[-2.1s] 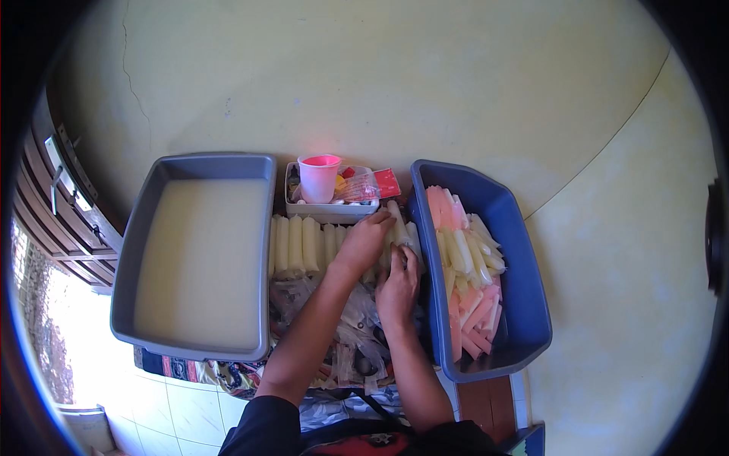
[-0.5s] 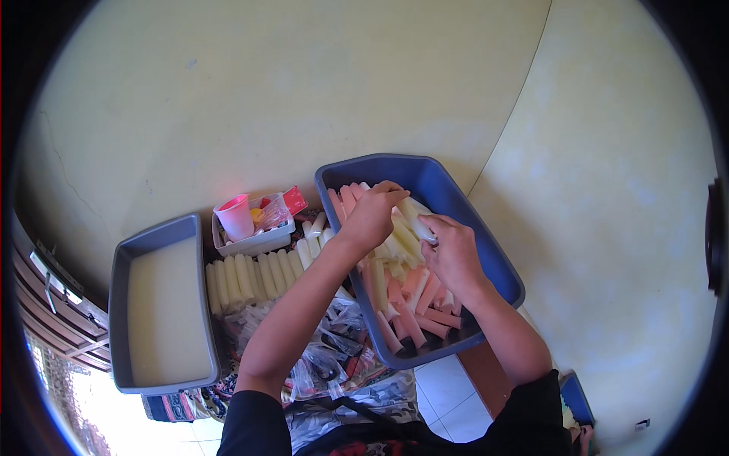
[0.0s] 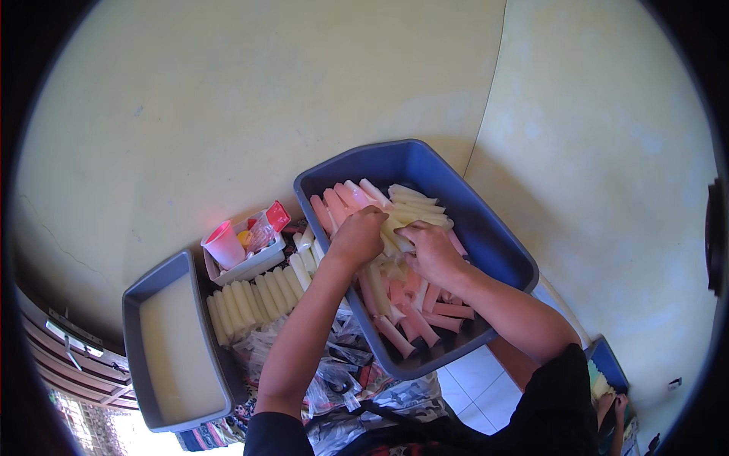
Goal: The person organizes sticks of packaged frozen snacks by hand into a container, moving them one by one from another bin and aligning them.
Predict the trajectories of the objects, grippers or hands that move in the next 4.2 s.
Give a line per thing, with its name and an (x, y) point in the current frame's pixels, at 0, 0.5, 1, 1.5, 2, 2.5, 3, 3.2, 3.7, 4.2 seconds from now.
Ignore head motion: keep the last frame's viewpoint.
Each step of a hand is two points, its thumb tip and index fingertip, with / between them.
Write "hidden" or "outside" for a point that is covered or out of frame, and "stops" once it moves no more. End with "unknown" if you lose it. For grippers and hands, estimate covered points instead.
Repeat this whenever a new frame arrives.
bunch of pale yellow ice pops: (298, 271) (298, 271) (298, 271) (298, 271) (309, 274) (305, 280) (302, 308) (329, 295) (397, 218) (397, 238)
left hand: (368, 235)/(385, 217) (373, 237)/(386, 216) (342, 227)/(350, 211) (275, 271)/(280, 258) (294, 278)/(300, 247) (293, 285)/(296, 253) (272, 310)/(285, 269) (289, 291)/(309, 248) (365, 220)/(386, 189) (372, 248)/(382, 220)
right hand: (410, 256)/(399, 233) (408, 262)/(400, 232) (399, 269)/(395, 226) (302, 323)/(292, 293) (317, 301)/(316, 276) (315, 303)/(313, 281) (314, 340)/(314, 310) (343, 332)/(345, 294) (409, 241)/(403, 212) (413, 254)/(398, 230)

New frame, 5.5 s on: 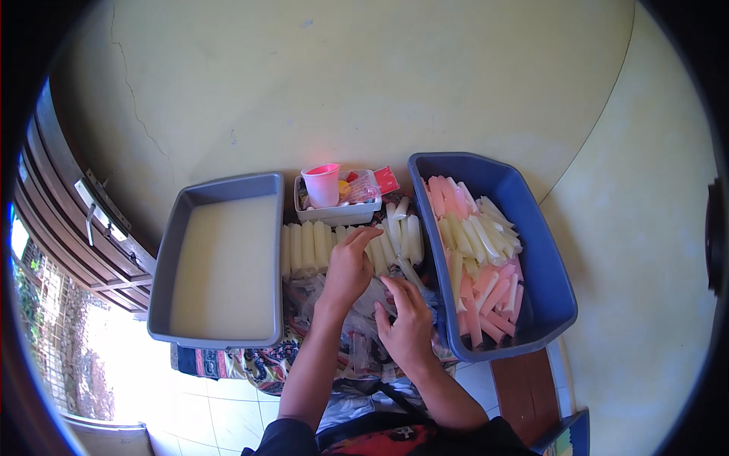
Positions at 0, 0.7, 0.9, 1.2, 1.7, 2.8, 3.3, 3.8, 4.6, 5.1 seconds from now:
bunch of pale yellow ice pops: (407, 238) (412, 235) (415, 236) (413, 236) (408, 240) (403, 249) (490, 221) (476, 238) stops
left hand: (356, 252)/(377, 230) (405, 245)/(414, 217) (408, 247)/(418, 214) (405, 247)/(416, 213) (395, 238)/(409, 220) (389, 232)/(401, 210) (472, 207)/(479, 185) (452, 229)/(466, 214) (466, 223)/(475, 206) (363, 261)/(370, 243)
right hand: (381, 306)/(386, 277) (404, 273)/(408, 248) (409, 272)/(411, 249) (407, 270)/(410, 246) (408, 274)/(405, 249) (409, 294)/(414, 252) (495, 254)/(498, 216) (485, 261)/(480, 231) (490, 262)/(491, 229) (393, 318)/(400, 280)

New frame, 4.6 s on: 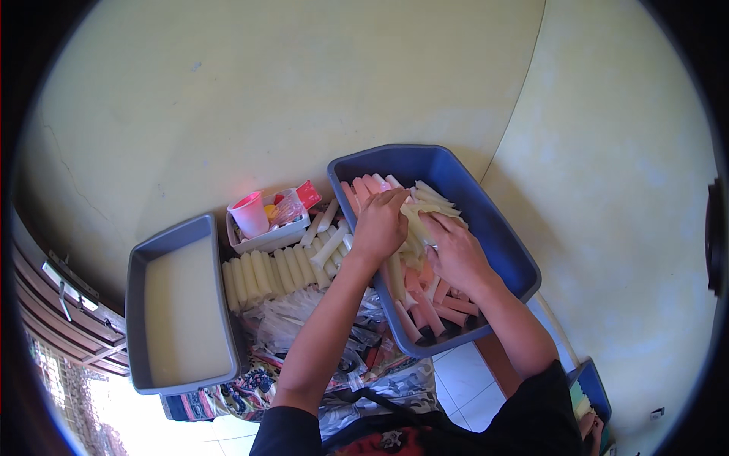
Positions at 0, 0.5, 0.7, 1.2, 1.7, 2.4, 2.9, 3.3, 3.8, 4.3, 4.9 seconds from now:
bunch of pale yellow ice pops: hidden (321, 262) (321, 262) (322, 252) (317, 259) (347, 256) (426, 211) (423, 232) (425, 236) (433, 227) (420, 228)
left hand: (398, 217)/(404, 197) (300, 280)/(303, 261) (295, 276)/(300, 255) (314, 265)/(318, 248) (307, 265)/(305, 241) (322, 259)/(331, 217) (399, 203)/(415, 181) (401, 226)/(419, 209) (409, 234)/(417, 218) (414, 220)/(423, 206) (299, 286)/(301, 269)
right hand: (432, 249)/(424, 216) (336, 330)/(330, 293) (330, 287)/(324, 257) (328, 254)/(335, 237) (332, 266)/(326, 252) (358, 292)/(362, 252) (438, 222)/(434, 195) (434, 237)/(428, 215) (435, 238)/(428, 219) (443, 233)/(441, 210) (332, 334)/(331, 290)

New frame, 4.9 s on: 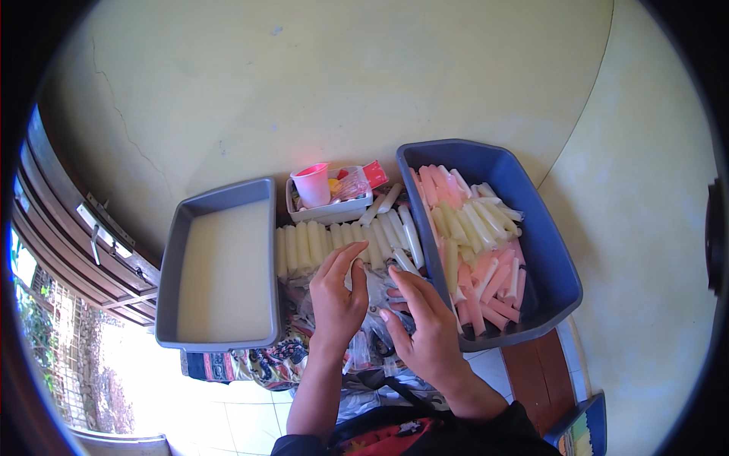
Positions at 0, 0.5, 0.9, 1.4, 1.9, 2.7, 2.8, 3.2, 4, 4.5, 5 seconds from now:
bunch of pale yellow ice pops: (364, 243) (364, 243) (372, 246) (376, 251) (383, 250) (481, 226) stops
bunch of pale yellow ice pops: (344, 237) (344, 237) (344, 237) (344, 237) (344, 237) (344, 237) (344, 237) (344, 237) (354, 242) (359, 245) (365, 248)
left hand: (358, 261)/(364, 244) (350, 247)/(360, 231) (364, 237)/(372, 222) (366, 238)/(372, 221) (360, 244)/(379, 208) (464, 214)/(479, 198) (462, 221)/(474, 202) (462, 225)/(472, 203) (378, 219)/(386, 207) (356, 232)/(364, 217) (363, 238)/(365, 222)
right hand: (385, 313)/(394, 269) (379, 268)/(381, 245) (377, 266)/(380, 249) (376, 269)/(381, 247) (383, 281)/(397, 247) (488, 235)/(490, 214) (485, 238)/(486, 219) (485, 239)/(486, 217) (416, 294)/(417, 254) (374, 261)/(370, 240) (371, 262)/(370, 244)

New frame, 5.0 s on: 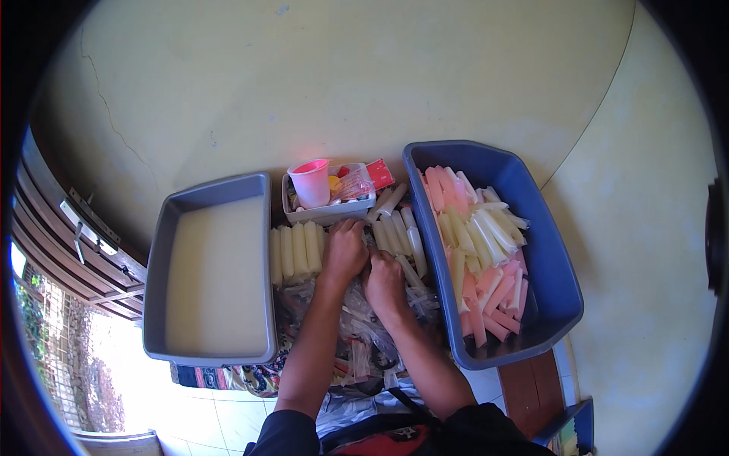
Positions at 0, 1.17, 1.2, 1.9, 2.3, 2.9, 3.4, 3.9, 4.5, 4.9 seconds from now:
bunch of pale yellow ice pops: (363, 251) (487, 243) (492, 238) (486, 243) (485, 245) (488, 253) stops
bunch of pale yellow ice pops: (340, 248) (340, 248) (340, 248) (340, 248) (340, 248) (340, 248) (340, 248) (349, 249) (357, 248) (358, 238)
left hand: (362, 240)/(363, 222) (466, 220)/(487, 194) (474, 216)/(494, 192) (462, 234)/(484, 214) (466, 237)/(480, 216) (385, 268)/(410, 245) (336, 256)/(346, 235) (353, 242)/(357, 229) (354, 243)/(358, 229) (348, 232)/(360, 218)
right hand: (369, 266)/(369, 247) (481, 278)/(497, 229) (492, 270)/(505, 223) (500, 253)/(493, 228) (501, 253)/(494, 229) (443, 313)/(448, 274) (361, 281)/(364, 251) (360, 272)/(361, 254) (370, 264)/(367, 244) (370, 258)/(372, 231)

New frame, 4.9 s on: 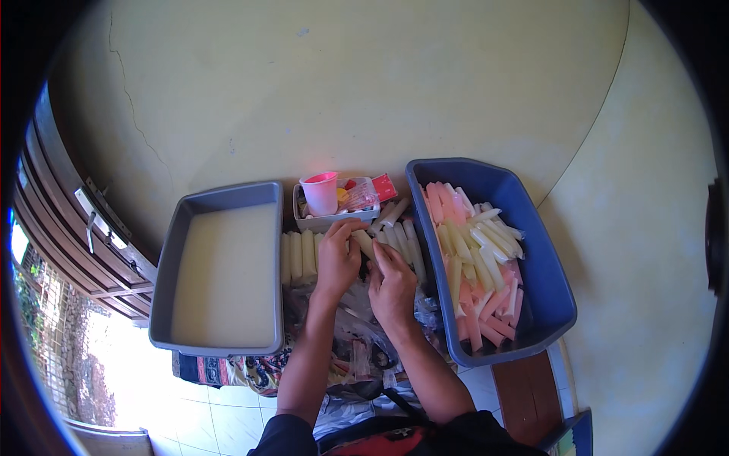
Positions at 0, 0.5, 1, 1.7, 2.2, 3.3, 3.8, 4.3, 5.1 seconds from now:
bunch of pale yellow ice pops: (364, 245) (433, 238) (476, 239) (479, 248) (480, 257) (480, 257) (480, 257) (480, 257) hidden
bunch of pale yellow ice pops: hidden hidden (341, 255) (341, 255) (341, 255) (341, 255) (350, 254) (358, 252) (476, 242)
left hand: (356, 239)/(367, 227) (406, 217)/(423, 199) (460, 232)/(476, 219) (461, 241)/(478, 226) (384, 269)/(404, 249) (335, 308)/(344, 277) (347, 251)/(357, 233) (346, 247)/(356, 226) (433, 233)/(477, 199)
right hand: (375, 263)/(377, 238) (433, 257)/(444, 220) (481, 251)/(479, 225) (483, 267)/(484, 242) (411, 282)/(414, 266) (358, 296)/(357, 280) (359, 264)/(358, 252) (358, 268)/(363, 246) (472, 272)/(489, 229)

